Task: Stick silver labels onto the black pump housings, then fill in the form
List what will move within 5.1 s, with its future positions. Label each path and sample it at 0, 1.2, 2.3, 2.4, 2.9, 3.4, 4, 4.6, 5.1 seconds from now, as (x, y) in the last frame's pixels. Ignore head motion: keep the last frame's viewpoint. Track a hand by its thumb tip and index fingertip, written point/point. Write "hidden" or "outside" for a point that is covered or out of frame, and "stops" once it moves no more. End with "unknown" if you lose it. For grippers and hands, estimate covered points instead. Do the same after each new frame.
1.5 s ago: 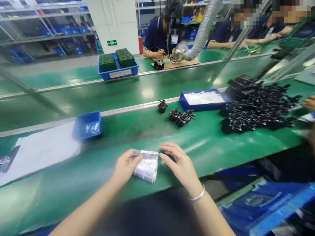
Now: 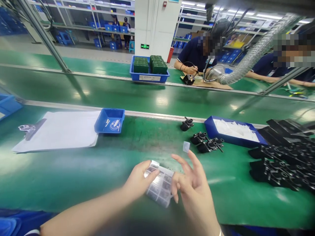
silver label sheet: (160, 185) (154, 192) stops
black pump housing: (187, 125) (188, 126) (157, 156) stops
small silver label: hidden (205, 186) (162, 169) (158, 167) (156, 165) (155, 166) (154, 166) (154, 166) (155, 168)
small silver label: (186, 147) (212, 164) hidden hidden hidden hidden hidden hidden hidden
small silver label: hidden hidden (184, 207) (180, 203) (176, 199) (174, 199) stops
left hand: (158, 170)/(155, 176) (192, 134)/(189, 119) (156, 152)/(160, 146) (154, 151)/(159, 146) (154, 152)/(159, 146) (153, 153)/(157, 146) (154, 153)/(157, 146) (154, 154)/(157, 146) (158, 161)/(158, 147)
right hand: (177, 175)/(188, 153) (215, 178)/(213, 168) (168, 165)/(171, 180) (165, 163)/(167, 179) (161, 161)/(165, 175) (159, 162)/(163, 173) stops

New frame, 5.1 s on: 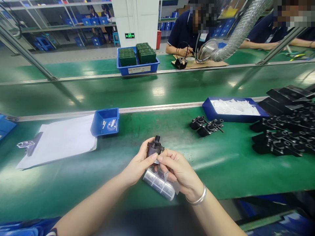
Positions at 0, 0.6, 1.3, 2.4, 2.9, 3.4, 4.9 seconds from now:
black pump housing: (155, 149) (145, 144) (130, 134) (129, 131) stops
black pump housing: (197, 123) (197, 123) (197, 123) (163, 143) (158, 151) stops
small silver label: (156, 161) (143, 150) hidden hidden hidden hidden hidden
small silver label: hidden hidden (198, 162) (193, 162) (160, 163) (158, 162) (160, 166)
small silver label: (177, 187) (193, 188) (215, 190) hidden hidden hidden hidden
left hand: (158, 154)/(156, 139) (156, 151)/(148, 144) (137, 138)/(131, 127) (164, 138)/(164, 139) (156, 151)/(157, 144) (152, 150)/(156, 145) (159, 160)/(156, 146)
right hand: (159, 155)/(163, 163) (178, 154)/(176, 153) (205, 164)/(202, 157) (198, 163)/(199, 160) (165, 161)/(173, 162) (161, 160)/(173, 160) (162, 161)/(173, 160)

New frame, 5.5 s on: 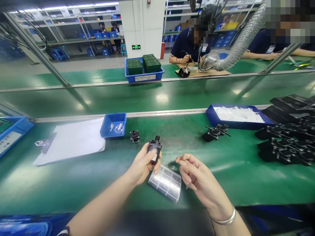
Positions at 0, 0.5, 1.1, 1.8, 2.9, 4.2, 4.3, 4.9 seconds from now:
black pump housing: (155, 150) (140, 149) (132, 139) stops
black pump housing: (210, 134) (210, 134) (210, 134) (205, 133) (160, 156) stops
small silver label: hidden hidden hidden (226, 169) (167, 168) (161, 166) stops
left hand: (157, 149)/(157, 150) (146, 155)/(141, 144) (135, 151)/(126, 137) (216, 141)/(209, 134) (158, 152)/(163, 144) (156, 152)/(164, 148) stops
right hand: (182, 159)/(183, 161) (200, 165)/(201, 167) (225, 164)/(226, 162) (235, 173)/(239, 168) (172, 165)/(177, 158) (166, 164)/(174, 157) stops

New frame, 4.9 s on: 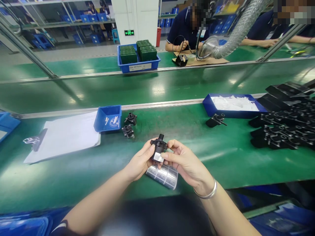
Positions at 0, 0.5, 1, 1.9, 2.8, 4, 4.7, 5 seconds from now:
black pump housing: (159, 148) (160, 149) (159, 149) (151, 146) (151, 139) (124, 134) stops
small silver label: (158, 157) (159, 158) (159, 158) (150, 154) (148, 151) hidden hidden hidden
left hand: (154, 145)/(162, 140) (156, 147)/(162, 141) (156, 147)/(162, 141) (160, 153)/(157, 142) (147, 142)/(151, 137) (161, 179)/(173, 160) (167, 180)/(178, 163) (163, 156)/(168, 146)
right hand: (164, 155)/(171, 148) (164, 155)/(171, 149) (164, 156)/(171, 149) (176, 146)/(182, 145) (161, 150)/(160, 140) (273, 123)/(277, 124) (267, 113)/(270, 109) (268, 117)/(275, 113)

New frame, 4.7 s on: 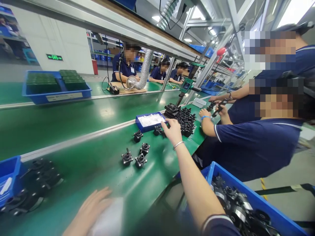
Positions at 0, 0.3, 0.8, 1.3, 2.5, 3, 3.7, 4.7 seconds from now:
silver label sheet: (109, 220) (109, 220) (109, 220) (109, 220) (100, 197) (94, 211) (91, 212) (80, 217)
bunch of black pump housings: hidden (173, 128) (157, 141) (142, 146) (137, 148) stops
left hand: (105, 229)/(114, 197) (103, 195)/(107, 179) (102, 199)/(105, 179) (106, 219)/(112, 194) (86, 210)/(88, 192) (84, 206)/(83, 211) (79, 202)/(76, 213) (78, 200)/(80, 205)
right hand: (162, 124)/(164, 121) (167, 125)/(169, 122) (155, 139)/(155, 133) (142, 134)/(139, 132) (97, 205)/(94, 192) (93, 201)/(95, 207) (91, 200)/(99, 204) (99, 198)/(96, 195)

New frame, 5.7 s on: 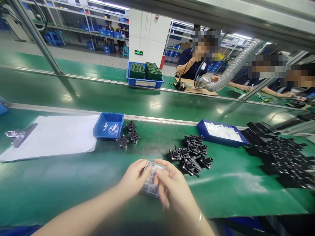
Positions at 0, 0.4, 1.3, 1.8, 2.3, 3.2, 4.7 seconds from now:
silver label sheet: (152, 180) (149, 181) (162, 181) stops
black pump housing: (174, 155) (174, 155) (174, 155) (167, 144) (157, 156) (158, 159) (159, 160)
small silver label: hidden (149, 167) (208, 185) (201, 183) (173, 173) (162, 168) (161, 169)
small silver label: hidden (157, 199) hidden hidden (200, 217) (187, 201) (185, 200)
left hand: (152, 166)/(151, 174) (152, 171)/(156, 170) (168, 189)/(170, 164) (175, 149)/(171, 139) (158, 156)/(162, 147) stops
right hand: (160, 170)/(156, 164) (154, 163)/(154, 166) (210, 184)/(210, 191) (205, 183)/(205, 190) (179, 171)/(179, 179) (167, 164)/(171, 176) (165, 165)/(166, 175)

